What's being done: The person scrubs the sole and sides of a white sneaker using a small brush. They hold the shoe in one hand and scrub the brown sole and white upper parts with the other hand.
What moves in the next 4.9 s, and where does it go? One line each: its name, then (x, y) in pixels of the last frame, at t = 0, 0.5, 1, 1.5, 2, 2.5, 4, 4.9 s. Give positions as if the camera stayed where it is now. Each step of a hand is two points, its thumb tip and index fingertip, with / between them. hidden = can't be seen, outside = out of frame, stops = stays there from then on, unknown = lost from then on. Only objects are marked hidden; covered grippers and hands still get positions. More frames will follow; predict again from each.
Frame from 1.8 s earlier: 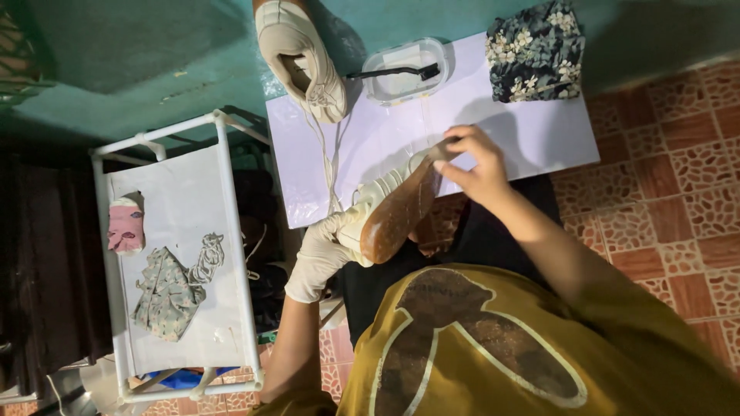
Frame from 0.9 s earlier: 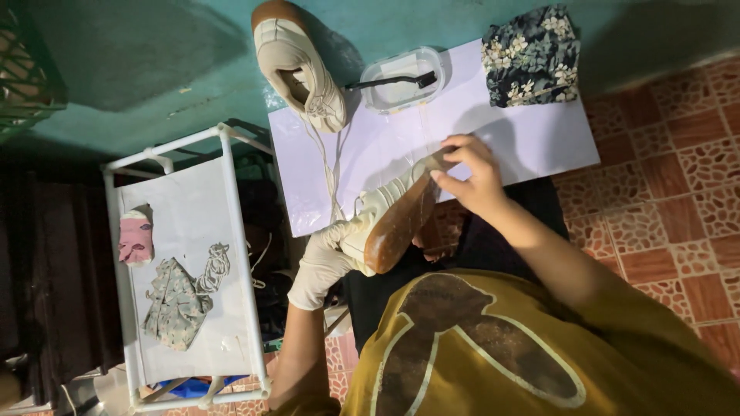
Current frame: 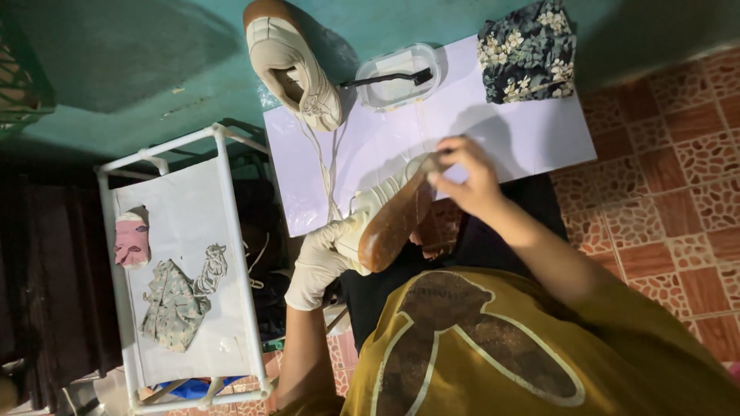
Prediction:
small wooden scrub brush: (435, 164) (418, 202) (424, 184) (434, 163) (428, 175) (431, 171) (445, 160) (436, 168)
left hand: (374, 259)/(361, 221) (362, 223)/(366, 223) (380, 250)/(372, 226) (377, 255)/(365, 224) (379, 243)/(377, 248) (380, 232)/(377, 235) (381, 248)/(372, 238) (379, 237)/(367, 239)
right hand: (428, 171)/(440, 162) (406, 218)/(413, 194) (413, 207)/(420, 181) (425, 179)/(435, 156) (419, 190)/(426, 166) (420, 191)/(430, 169) (438, 174)/(439, 145) (428, 184)/(423, 157)

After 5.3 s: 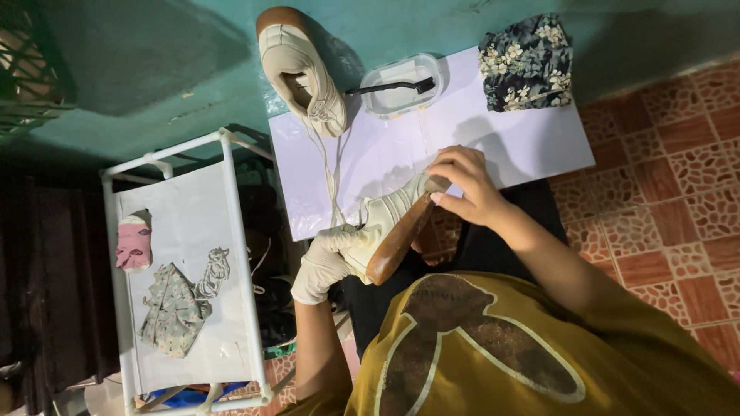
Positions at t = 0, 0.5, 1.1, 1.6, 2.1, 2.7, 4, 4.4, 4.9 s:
small wooden scrub brush: (436, 184) (429, 191) (424, 205) (432, 176) (423, 195) (438, 168) (450, 151) (429, 186) (437, 173)
left hand: (389, 239)/(377, 239) (383, 237)/(371, 242) (372, 234)/(363, 238) (385, 231)/(373, 237) (373, 236)/(362, 240) (370, 231)/(362, 237) stops
right hand: (430, 194)/(428, 173) (423, 195)/(416, 183) (418, 215)/(412, 199) (441, 166)/(428, 164) (425, 190)/(417, 191) (445, 157)/(432, 161) (451, 131)/(443, 138) (419, 189)/(419, 188) (433, 162)/(432, 162)

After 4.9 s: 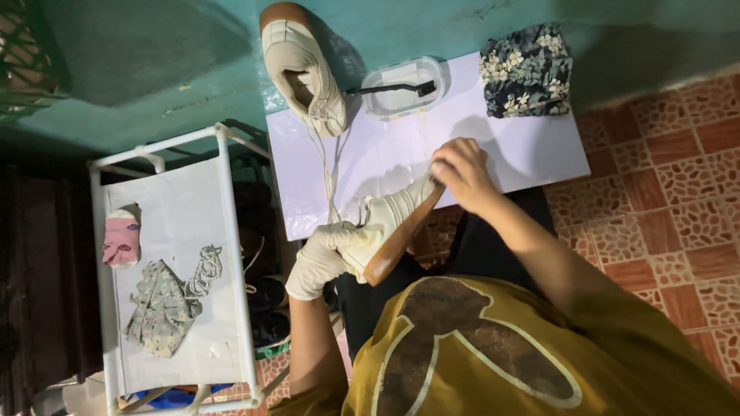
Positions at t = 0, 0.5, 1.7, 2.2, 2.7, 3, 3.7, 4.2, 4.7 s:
small wooden scrub brush: (436, 176) (434, 188) (436, 186) (445, 170) (428, 190) (438, 183) (435, 198) (436, 181) (435, 173)
left hand: (367, 230)/(359, 236) (365, 227)/(358, 234) (371, 232)/(363, 235) (371, 232)/(364, 236) (376, 233)/(367, 237) (379, 238)/(369, 243) (389, 276)/(381, 239) (391, 226)/(386, 226) (391, 252)/(383, 227)
right hand: (433, 165)/(432, 165) (429, 181)/(426, 181) (431, 184)/(429, 177) (443, 155)/(443, 154) (418, 191)/(421, 183) (432, 174)/(434, 172) (428, 205)/(430, 193) (431, 182)/(434, 179) (433, 170)/(434, 165)

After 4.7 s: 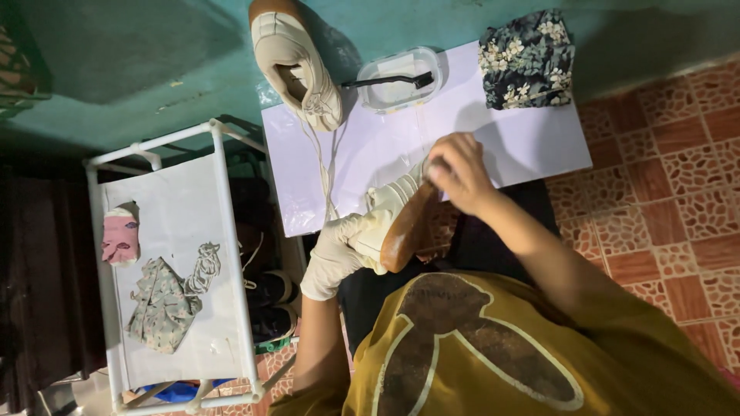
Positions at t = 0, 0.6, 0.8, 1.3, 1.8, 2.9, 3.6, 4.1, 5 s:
white sneaker with brown sole: (397, 216) (393, 213) (391, 215) (397, 182) (401, 150) (385, 133) (407, 129) (409, 128) (432, 122)
small wooden scrub brush: (431, 169) (435, 161) (428, 179) (511, 148) (446, 179) (448, 153) (455, 168) (452, 166) (489, 146)
left hand: (387, 250)/(378, 225) (386, 260)/(375, 217) (387, 263)/(374, 212) (379, 182)/(361, 148) (389, 181)/(374, 153) (395, 177)/(362, 141) (416, 185)/(387, 145) (423, 188)/(385, 146) (405, 157)/(452, 90)
right hand: (428, 166)/(430, 161) (431, 155)/(430, 153) (420, 183)/(422, 172) (509, 135)/(511, 123) (423, 186)/(439, 165) (423, 141)/(440, 129) (426, 160)/(427, 149) (417, 169)/(420, 144) (456, 152)/(460, 116)

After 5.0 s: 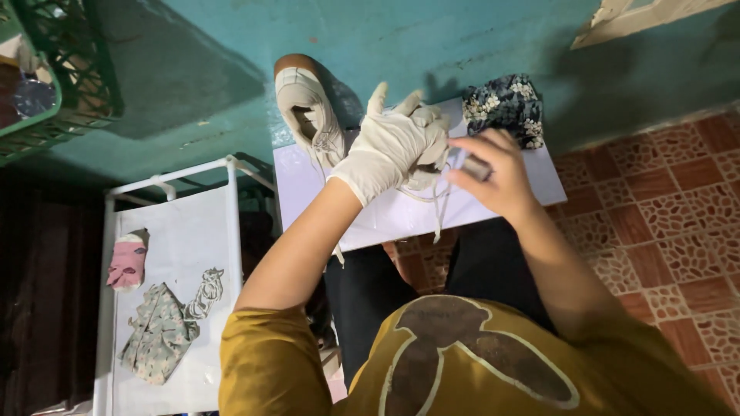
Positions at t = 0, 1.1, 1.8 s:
white sneaker with brown sole: (425, 150) (422, 165) (360, 210)
small wooden scrub brush: (474, 168) (482, 200) (411, 245)
left hand: (402, 180)/(442, 125) (414, 167)/(417, 153) (372, 199)/(356, 187)
right hand: (446, 173)/(449, 143) (500, 170)/(481, 181) (397, 237)/(381, 228)

